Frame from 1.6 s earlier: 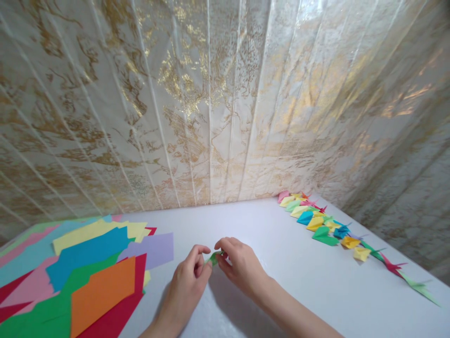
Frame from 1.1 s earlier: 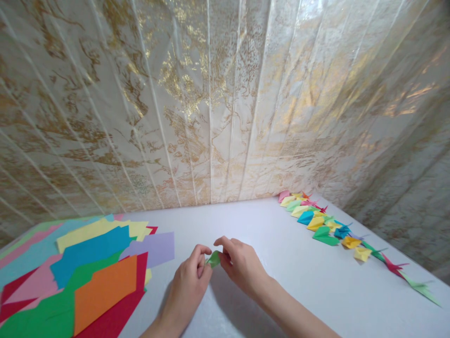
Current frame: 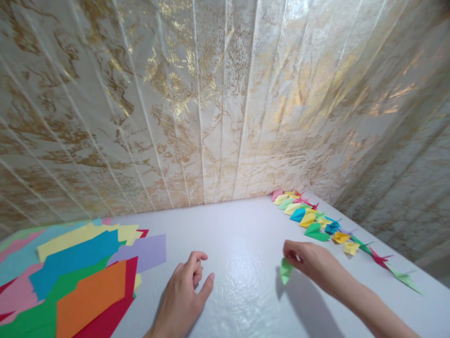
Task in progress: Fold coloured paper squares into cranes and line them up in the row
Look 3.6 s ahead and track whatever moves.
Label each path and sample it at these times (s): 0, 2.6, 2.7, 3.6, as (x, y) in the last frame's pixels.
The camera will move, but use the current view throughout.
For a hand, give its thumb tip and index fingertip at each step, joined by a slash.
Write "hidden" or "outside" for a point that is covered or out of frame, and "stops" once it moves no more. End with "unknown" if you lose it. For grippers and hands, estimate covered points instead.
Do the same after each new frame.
light green paper crane: (286, 269) (361, 257) stops
turquoise blue paper sheet: (81, 256) (140, 224) (213, 289) (211, 280)
left hand: (208, 272)/(206, 264) (151, 251)/(152, 249) (185, 278)/(194, 284) (198, 283)/(194, 294)
right hand: (292, 256)/(289, 262) (220, 273)/(216, 244) (232, 274)/(223, 244) (234, 286)/(237, 295)

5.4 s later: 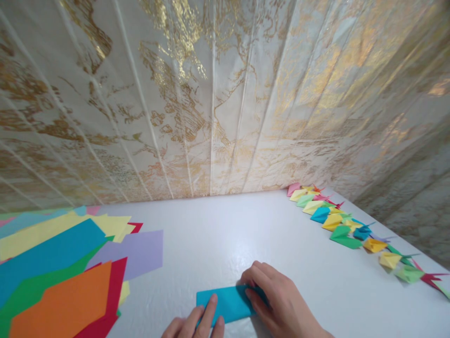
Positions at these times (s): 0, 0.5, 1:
right hand: (249, 286)/(244, 293) (251, 286)/(242, 296) (250, 323)/(235, 325)

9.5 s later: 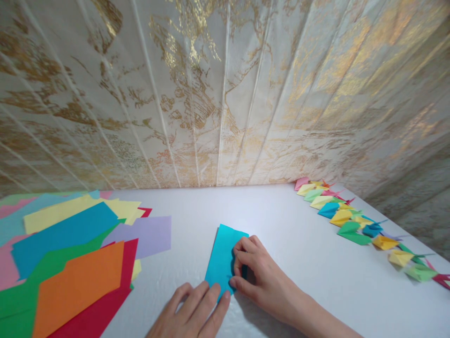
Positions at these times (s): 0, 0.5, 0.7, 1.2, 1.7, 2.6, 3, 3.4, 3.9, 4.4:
turquoise blue paper sheet: (226, 260) (226, 259) (226, 258) (225, 259) (210, 257) (208, 255) stops
left hand: (214, 315)/(227, 298) (214, 310)/(228, 297) (209, 307)/(227, 297) (208, 309)/(225, 302) (222, 300)/(226, 287) (213, 274)/(213, 284) (213, 269)/(213, 281) (214, 271)/(213, 278) stops
right hand: (231, 282)/(238, 283) (233, 280)/(235, 277) (239, 287)/(233, 274) (250, 285)/(234, 269) (246, 284)/(227, 294) (247, 301)/(223, 309) (239, 297)/(224, 300) (240, 296)/(225, 300) (231, 305)/(219, 301) (248, 288)/(226, 288)

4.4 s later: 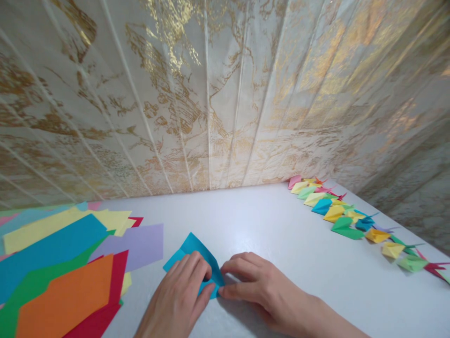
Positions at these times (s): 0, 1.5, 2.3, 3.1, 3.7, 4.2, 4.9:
left hand: (211, 280)/(209, 284) (211, 281)/(209, 285) (187, 300)/(208, 295) (193, 288)/(205, 294) (193, 280)/(189, 293) (195, 277)/(193, 282) (185, 293)/(194, 282)
right hand: (243, 294)/(220, 296) (230, 307)/(215, 305) (237, 301)/(221, 308) (225, 295)/(213, 280) (215, 276)/(220, 276) (215, 273)/(220, 272) (232, 274)/(212, 255)

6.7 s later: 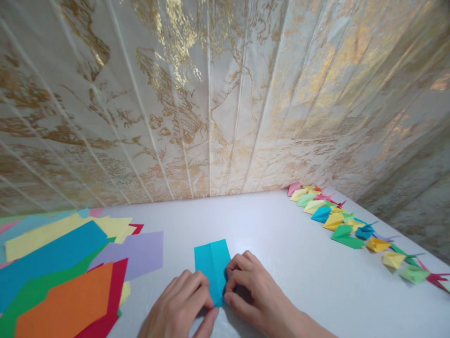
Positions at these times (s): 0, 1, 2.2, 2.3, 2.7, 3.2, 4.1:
left hand: (205, 302)/(209, 314) (208, 302)/(210, 312) (213, 301)/(218, 303) (213, 301)/(218, 302) (213, 302)/(218, 302) (212, 301)/(220, 306) (211, 303)/(217, 303)
right hand: (226, 297)/(228, 301) (224, 303)/(229, 306) (226, 311)/(229, 306) (227, 312)/(230, 307) (226, 305)/(230, 306) (230, 308)/(231, 308) (230, 306)/(225, 292)

